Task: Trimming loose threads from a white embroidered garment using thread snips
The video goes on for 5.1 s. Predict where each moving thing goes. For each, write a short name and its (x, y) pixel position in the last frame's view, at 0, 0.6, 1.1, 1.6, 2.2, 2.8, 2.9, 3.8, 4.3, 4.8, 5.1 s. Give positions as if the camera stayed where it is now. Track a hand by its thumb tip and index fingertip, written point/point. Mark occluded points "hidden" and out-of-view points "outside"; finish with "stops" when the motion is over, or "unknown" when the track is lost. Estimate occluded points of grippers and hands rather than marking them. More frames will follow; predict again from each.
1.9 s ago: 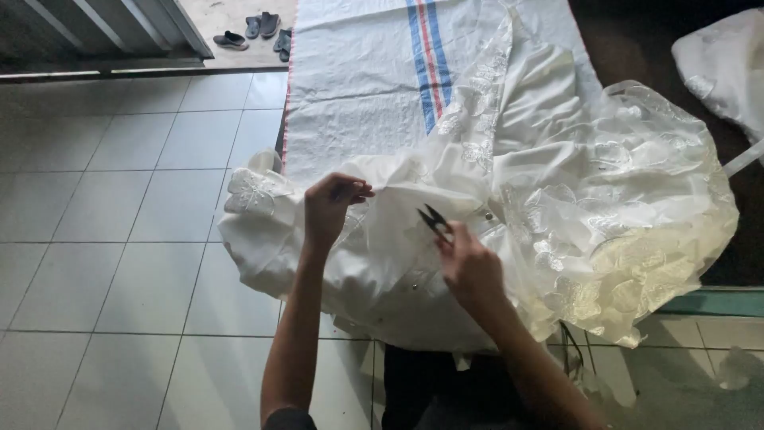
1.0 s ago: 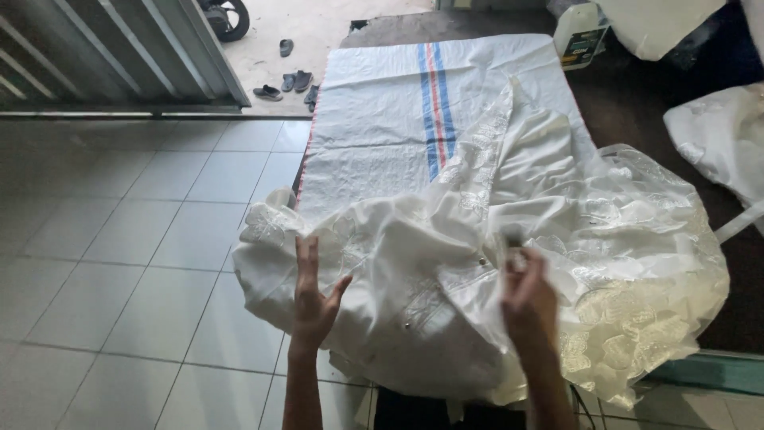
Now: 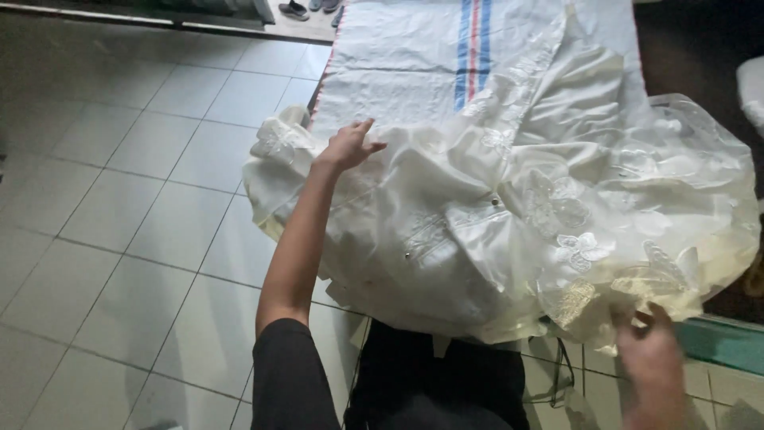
white embroidered buttoned garment: (495, 209) (510, 163) (476, 177) (472, 171) (482, 174) (485, 173) (483, 172) (491, 180) (481, 176) (494, 180) (501, 177)
yellow-handled thread snips: hidden hidden outside outside outside outside outside (576, 190) (570, 180) (561, 179) (560, 179)
left hand: (386, 145)/(371, 125) (365, 37)/(359, 45) (365, 95)/(351, 108) (365, 89)/(361, 105) (517, 151)/(531, 137) (534, 167)/(537, 171) (540, 168)/(537, 168) (561, 160)/(549, 158) (557, 164)/(547, 160) (536, 166)/(540, 161) (539, 168)/(544, 163)
right hand: (622, 298)/(655, 310) (761, 99)/outside (615, 182)/(621, 188) (606, 180)/(621, 177) (622, 168)/(628, 162) outside outside (559, 200)/(570, 214) (557, 192)/(567, 204) stops

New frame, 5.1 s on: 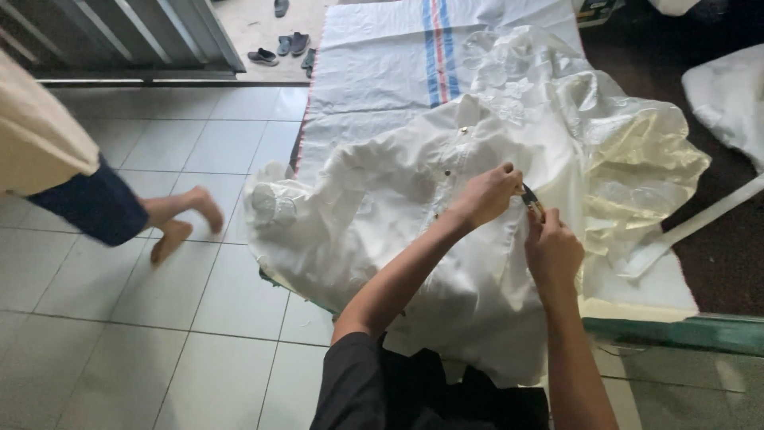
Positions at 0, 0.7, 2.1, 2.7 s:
white embroidered buttoned garment: (477, 203) (457, 209) (518, 316) (503, 336)
yellow-handled thread snips: (532, 203) outside hidden outside
left hand: (511, 193)/(515, 187) (306, 149)/(301, 139) (323, 389)/(335, 356) (345, 394)/(371, 402)
right hand: (529, 212)/(544, 223) (742, 288)/outside outside outside

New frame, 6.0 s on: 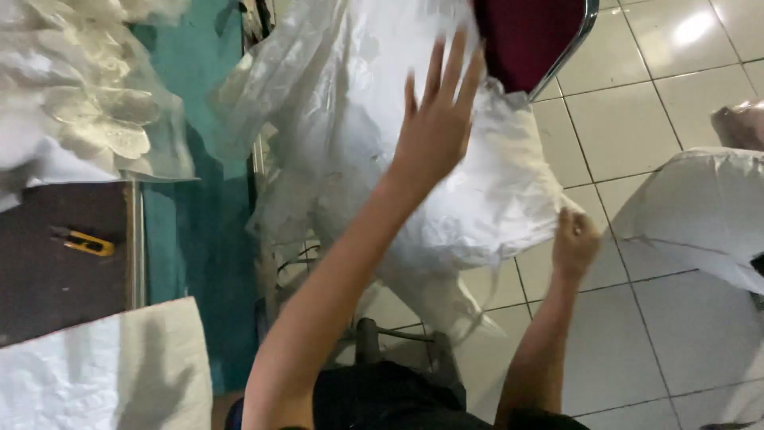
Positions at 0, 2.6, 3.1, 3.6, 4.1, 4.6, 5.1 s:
white embroidered buttoned garment: (394, 155) outside stops
yellow-handled thread snips: (84, 241) outside outside hidden outside outside outside
white garment with embroidered collar: (78, 96) outside outside outside outside outside outside
right hand: (563, 204)/(560, 216) outside unknown

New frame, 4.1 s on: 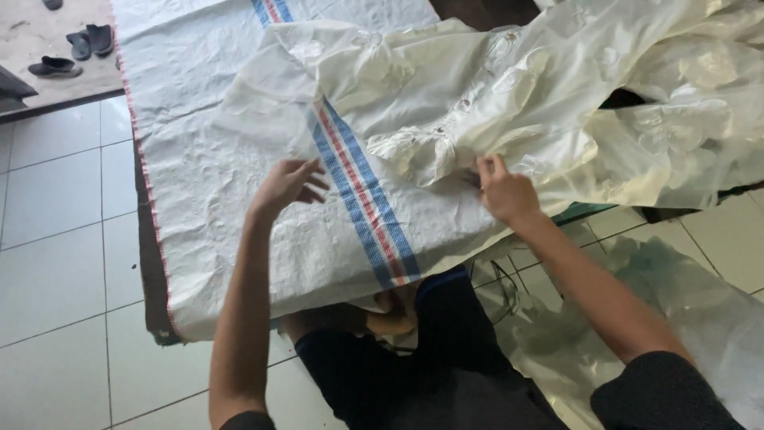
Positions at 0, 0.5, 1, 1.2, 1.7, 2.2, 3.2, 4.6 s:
yellow-handled thread snips: (477, 178) (534, 192) (436, 295) (394, 201) (389, 164) (386, 158) (352, 227) (359, 205)
white garment with embroidered collar: (513, 102) (517, 107) (455, 129) (458, 128) (435, 146) (435, 146) (404, 163) (434, 155)
left hand: (316, 158)/(321, 169) (357, 109)/(356, 101) (268, 151)/(272, 143) (325, 189)/(315, 169) (337, 202)/(330, 180) (351, 239)/(347, 223) (336, 227)/(336, 231) (339, 221)/(337, 224)
right hand: (487, 187)/(476, 162) (537, 192)/(532, 189) (440, 291)/(429, 287) (402, 210)/(391, 201) (389, 169)/(383, 160) (386, 162)/(379, 153) (361, 227)/(367, 219) (372, 211)/(375, 209)

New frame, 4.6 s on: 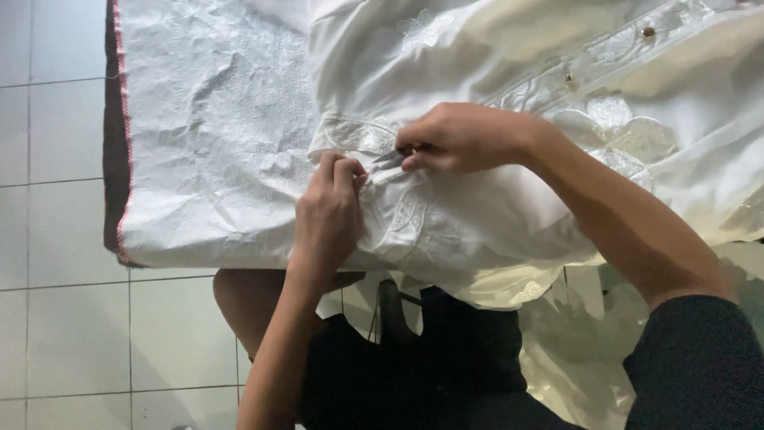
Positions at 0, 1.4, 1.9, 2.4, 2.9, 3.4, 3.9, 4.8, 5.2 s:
yellow-handled thread snips: (394, 156) (388, 126) (407, 123) (402, 162) (397, 162) (396, 132) (391, 129) (384, 176) (381, 179)
white garment with embroidered collar: (537, 113) (508, 102) (516, 105) (507, 110) (507, 110) (515, 107) (512, 109) (502, 117) (497, 114)
left hand: (359, 175)/(357, 177) (377, 166)/(374, 167) (376, 161)/(370, 163) (379, 158)/(369, 162) (365, 157)/(358, 160) (356, 179)/(359, 170) (331, 169)/(331, 172) (349, 170)/(349, 176) (348, 170)/(347, 177)
right hand: (410, 170)/(415, 168) (395, 134)/(407, 143) (415, 136)/(433, 137) (417, 172)/(419, 163) (406, 167)/(414, 165) (405, 147)/(417, 139) (399, 144)/(402, 137) (395, 191)/(403, 177) (392, 193)/(404, 182)

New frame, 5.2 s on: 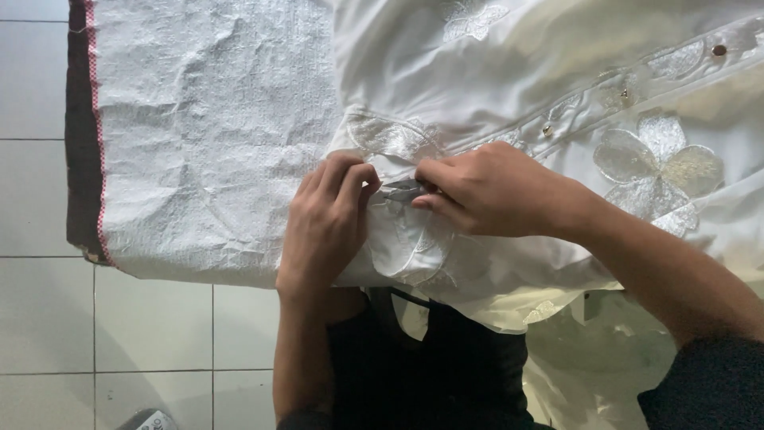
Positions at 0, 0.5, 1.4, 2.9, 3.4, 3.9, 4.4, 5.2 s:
yellow-handled thread snips: (409, 190) (422, 141) (425, 141) (457, 58) (450, 66) (405, 168) (385, 170) (467, 25)
white garment with embroidered collar: (555, 131) (551, 130) (562, 130) (570, 132) (568, 133) (559, 134) (553, 136) (575, 134)
left hand: (377, 179)/(375, 187) (377, 177)/(381, 167) (368, 158)/(369, 160) (330, 149)/(335, 154) (370, 167)/(366, 167) (361, 162)/(358, 170) (366, 165)/(359, 172) (369, 157)/(365, 150)
right hand: (422, 208)/(435, 194) (427, 164)/(436, 154) (431, 153)/(440, 150) (458, 73)/(463, 85) (448, 84)/(460, 92) (416, 185)/(423, 170) (393, 182)/(407, 170) (469, 44)/(470, 68)

